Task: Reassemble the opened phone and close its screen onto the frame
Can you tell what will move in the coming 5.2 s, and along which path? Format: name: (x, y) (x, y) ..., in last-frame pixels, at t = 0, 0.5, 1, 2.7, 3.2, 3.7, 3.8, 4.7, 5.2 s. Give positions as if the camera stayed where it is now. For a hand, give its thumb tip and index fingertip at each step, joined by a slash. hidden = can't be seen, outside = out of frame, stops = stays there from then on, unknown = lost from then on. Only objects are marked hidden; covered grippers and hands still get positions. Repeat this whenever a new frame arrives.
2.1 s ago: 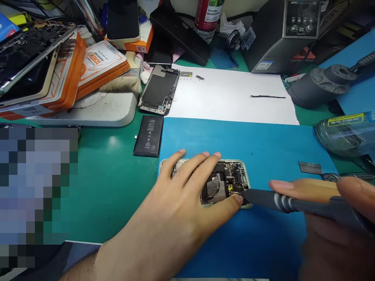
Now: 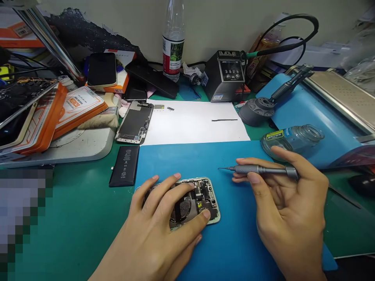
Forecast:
gray precision screwdriver: (262, 170) (233, 203) (232, 199) (230, 203) (228, 202) (225, 202) (225, 202) (241, 214) (248, 208)
left hand: (198, 225)/(212, 215) (192, 226)/(209, 212) (197, 228)/(209, 211) stops
right hand: (249, 173)/(273, 144) (238, 200)/(247, 166) (229, 199)/(241, 162) (205, 208)/(221, 179) unknown

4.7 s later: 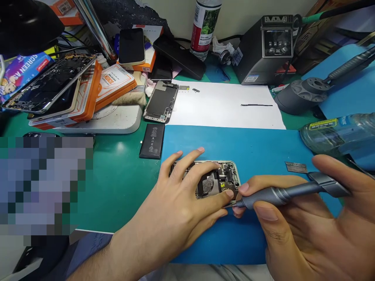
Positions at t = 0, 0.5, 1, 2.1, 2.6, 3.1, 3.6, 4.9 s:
gray precision screwdriver: (288, 193) (294, 191) (294, 183) hidden hidden (277, 189) (346, 155) (263, 182)
left hand: (216, 202)/(232, 192) (219, 205)/(232, 192) (221, 208)/(234, 193) (222, 207)/(231, 193) (222, 206)/(231, 193) (219, 205)/(236, 193) (218, 205)/(236, 195) (223, 204)/(231, 193)
right hand: (253, 187)/(314, 133) (249, 195)/(331, 149) (248, 184)/(317, 149) unknown

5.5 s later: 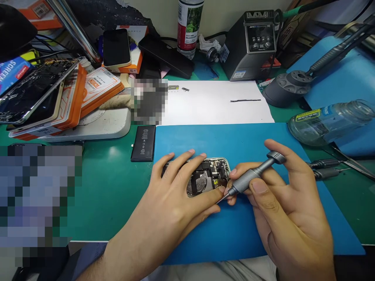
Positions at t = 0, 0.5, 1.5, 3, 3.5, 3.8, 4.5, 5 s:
gray precision screwdriver: (253, 175) (290, 189) (256, 184) hidden hidden hidden (327, 192) (327, 192)
gray precision screwdriver: (326, 173) (326, 173) (326, 173) (326, 173) (326, 173) (326, 173) (332, 179) outside
left hand: (216, 201)/(226, 188) (199, 195)/(224, 190) (199, 195)/(226, 190) (201, 197)/(223, 190) (200, 198)/(222, 192) (206, 201)/(216, 188) (209, 200)/(227, 189) (208, 199)/(227, 190)
right hand: (253, 172)/(265, 140) (255, 189)/(334, 154) (254, 196)/(261, 173) unknown

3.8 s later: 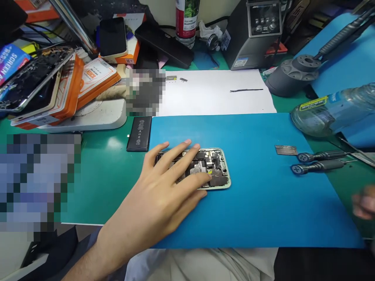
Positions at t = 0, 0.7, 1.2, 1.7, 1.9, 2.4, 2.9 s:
gray precision screwdriver: (319, 166) (335, 166) hidden (319, 116) (313, 115) (251, 177) (242, 169)
left hand: (199, 189)/(210, 178) (202, 189)/(221, 178) (200, 187)/(220, 179) (204, 189)/(222, 177) (203, 188)/(226, 174) (205, 190)/(220, 176) (204, 191)/(217, 180)

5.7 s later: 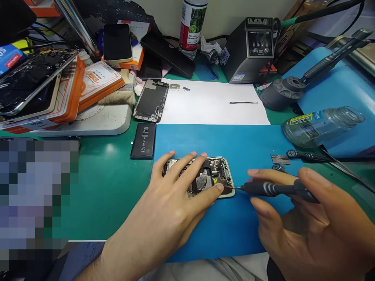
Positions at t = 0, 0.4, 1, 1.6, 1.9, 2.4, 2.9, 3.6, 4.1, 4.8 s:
gray precision screwdriver: (275, 189) (280, 193) (287, 200) (362, 223) (295, 166) (278, 167) (261, 168) stops
thin black strip: (244, 102) (244, 102) (244, 102) (244, 102) (244, 102) (246, 97) (203, 183) (203, 194) (197, 195) (190, 196)
left hand: (204, 196)/(222, 185) (206, 197)/(223, 185) (211, 197)/(234, 188) (219, 204)/(241, 191) (253, 119)/(246, 108) (255, 109)/(248, 96) (169, 194)/(174, 195) (177, 198)/(182, 196) (148, 191)/(171, 183) (172, 198)/(179, 193)

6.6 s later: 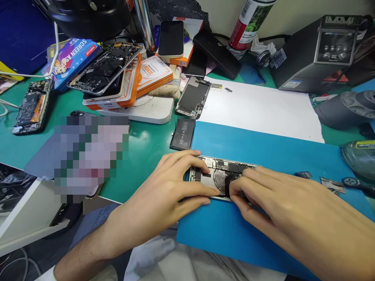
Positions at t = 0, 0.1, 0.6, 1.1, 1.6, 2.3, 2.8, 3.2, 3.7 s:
left hand: (208, 196)/(221, 194) (207, 195)/(218, 193) (210, 194)/(213, 193) (209, 194)/(214, 191) (212, 193)/(222, 192) (201, 94)/(192, 83) (190, 144)/(183, 124) (185, 147)/(185, 124) (171, 154)/(178, 142)
right hand: (242, 189)/(241, 201) (241, 189)/(240, 201) (245, 195)/(239, 199) (237, 201)/(224, 201) (339, 199)/(311, 181) (351, 223)/(312, 196) (330, 220)/(300, 189) (354, 221)/(319, 195) (341, 215)/(321, 196)

